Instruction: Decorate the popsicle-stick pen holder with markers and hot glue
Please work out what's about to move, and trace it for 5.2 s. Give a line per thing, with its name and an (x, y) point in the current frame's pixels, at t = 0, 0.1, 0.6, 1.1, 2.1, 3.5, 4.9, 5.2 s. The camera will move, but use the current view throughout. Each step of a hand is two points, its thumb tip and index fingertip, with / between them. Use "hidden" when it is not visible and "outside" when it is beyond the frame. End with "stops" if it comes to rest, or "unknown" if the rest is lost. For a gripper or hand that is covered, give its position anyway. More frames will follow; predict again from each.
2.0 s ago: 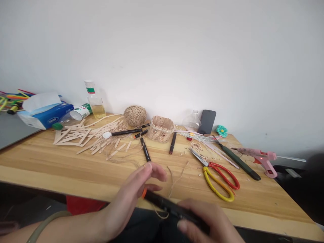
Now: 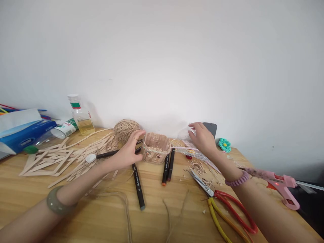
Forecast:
popsicle-stick pen holder: (156, 148) (156, 148) (157, 148) (163, 142) (165, 136) (165, 143) stops
left hand: (141, 154)/(146, 132) (146, 156)/(146, 130) (151, 150)/(149, 129) (155, 143)/(152, 127) (156, 143)/(159, 137) (158, 144)/(158, 140) (162, 152)/(155, 137) (160, 149)/(155, 135)
right hand: (192, 131)/(189, 127) (189, 140)/(183, 140) (169, 161)/(170, 141) (172, 157)/(173, 134) (171, 155)/(178, 134) (171, 153)/(178, 137) (172, 153)/(177, 138) (174, 151)/(178, 138)

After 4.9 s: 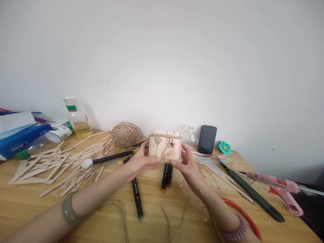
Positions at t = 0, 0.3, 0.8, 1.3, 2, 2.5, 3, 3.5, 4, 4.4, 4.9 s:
popsicle-stick pen holder: (165, 146) (164, 145) (150, 129) (152, 132) (155, 134) (160, 147) (163, 154) (162, 156) (162, 157) (162, 156) (160, 159)
black marker with orange ends: (165, 176) (165, 176) (165, 176) (155, 183) (163, 161) (175, 171) stops
black marker with dark red ends: (170, 175) (170, 175) (170, 175) (162, 165) (166, 159) (177, 170) stops
left hand: (161, 158)/(154, 140) (159, 155)/(153, 139) (145, 137)/(144, 134) (147, 141)/(140, 131) (150, 144)/(145, 133) (155, 157)/(149, 139) (157, 164)/(155, 144) (156, 164)/(154, 147) (160, 170)/(153, 145) (159, 169)/(151, 143) (145, 162)/(151, 139)
right hand: (171, 159)/(177, 141) (173, 156)/(178, 142) (177, 165)/(171, 163) (158, 194)/(153, 192) (167, 175)/(166, 176) (171, 167)/(173, 150) (167, 169)/(176, 149) (166, 169)/(178, 144) (168, 172)/(177, 144) (170, 171)/(178, 144) (173, 173)/(173, 146)

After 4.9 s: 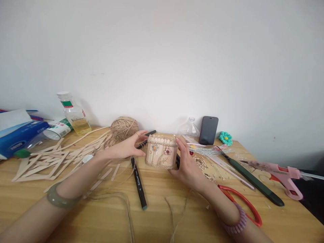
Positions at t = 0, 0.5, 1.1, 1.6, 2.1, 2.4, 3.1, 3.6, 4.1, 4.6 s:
popsicle-stick pen holder: (161, 151) (160, 159) (161, 163) (161, 168) stops
black marker with orange-red ends: (131, 149) (131, 149) (131, 149) (139, 145) (141, 137) (149, 139) (173, 134) (192, 180) (180, 223) (219, 224)
black marker with pale ends: (109, 151) (109, 151) (109, 151) (109, 151) (115, 157) (119, 159) stops
left hand: (146, 155)/(151, 132) (138, 160)/(154, 142) (132, 136)/(139, 131) (138, 150)/(137, 151) (138, 136)/(135, 133) (146, 139)/(144, 138) (140, 134)/(143, 128) (156, 157)/(158, 154) (156, 187)/(142, 179) (136, 169)/(134, 164)
right hand: (175, 165)/(175, 138) (172, 173)/(172, 140) (173, 174)/(172, 141) (184, 145)/(179, 139) (196, 137)/(194, 136) (173, 139)/(176, 134) (186, 127)/(185, 132) (179, 158)/(179, 168) (184, 215)/(179, 215) (206, 203)/(193, 205)

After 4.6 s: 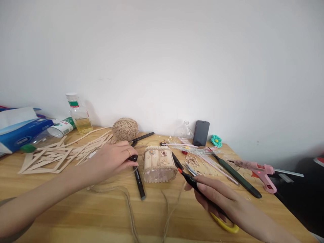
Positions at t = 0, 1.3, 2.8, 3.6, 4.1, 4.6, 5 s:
popsicle-stick pen holder: (159, 164) (153, 158) (151, 155) stops
black marker with orange-red ends: (201, 191) (188, 145) (190, 151) stops
black marker cap: (133, 158) (143, 145) (142, 141) stops
left hand: (139, 161)/(136, 159) (149, 144)/(147, 148) (143, 140)/(146, 144) stops
right hand: (194, 183)/(185, 189) (163, 148)/(171, 150) (163, 151)/(170, 156) stops

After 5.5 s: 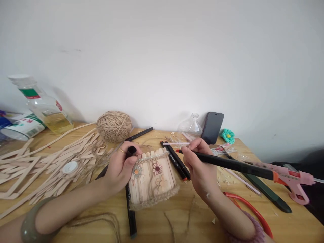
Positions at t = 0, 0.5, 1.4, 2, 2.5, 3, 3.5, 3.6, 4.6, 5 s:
popsicle-stick pen holder: (152, 178) (151, 167) (150, 164) stops
black marker with orange-red ends: (228, 164) (220, 174) (208, 174) (211, 171) (211, 171) (210, 170) (210, 171) (210, 172) (212, 180) (210, 181)
black marker cap: (131, 152) (126, 148) (129, 145) stops
left hand: (135, 153)/(139, 154) (130, 149)/(134, 150) (133, 145)/(136, 147) (132, 145)/(135, 147) (132, 144)/(135, 146) (132, 144)/(135, 146) (132, 143)/(135, 146) stops
right hand: (181, 145)/(190, 154) (176, 159)/(184, 163) (169, 158)/(177, 164) (171, 159)/(179, 165) (171, 159)/(179, 165) (171, 158)/(180, 164) (170, 160)/(179, 166) (171, 160)/(179, 165) (168, 165)/(175, 171) (166, 166)/(175, 172)

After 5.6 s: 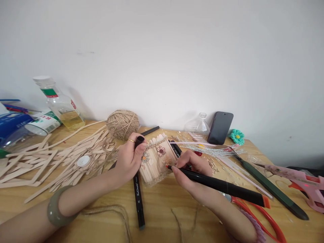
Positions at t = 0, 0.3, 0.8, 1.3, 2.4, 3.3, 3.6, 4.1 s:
black marker with orange-red ends: (218, 184) (219, 183) (217, 185) (218, 183) (219, 181) (221, 185) (222, 182) (231, 182)
right hand: (172, 166)/(181, 173) (174, 164)/(182, 170) (172, 163)/(180, 169) (172, 161)/(180, 167) (176, 163)/(184, 169) (174, 161)/(182, 167) (177, 159)/(183, 166) (183, 155)/(191, 162)

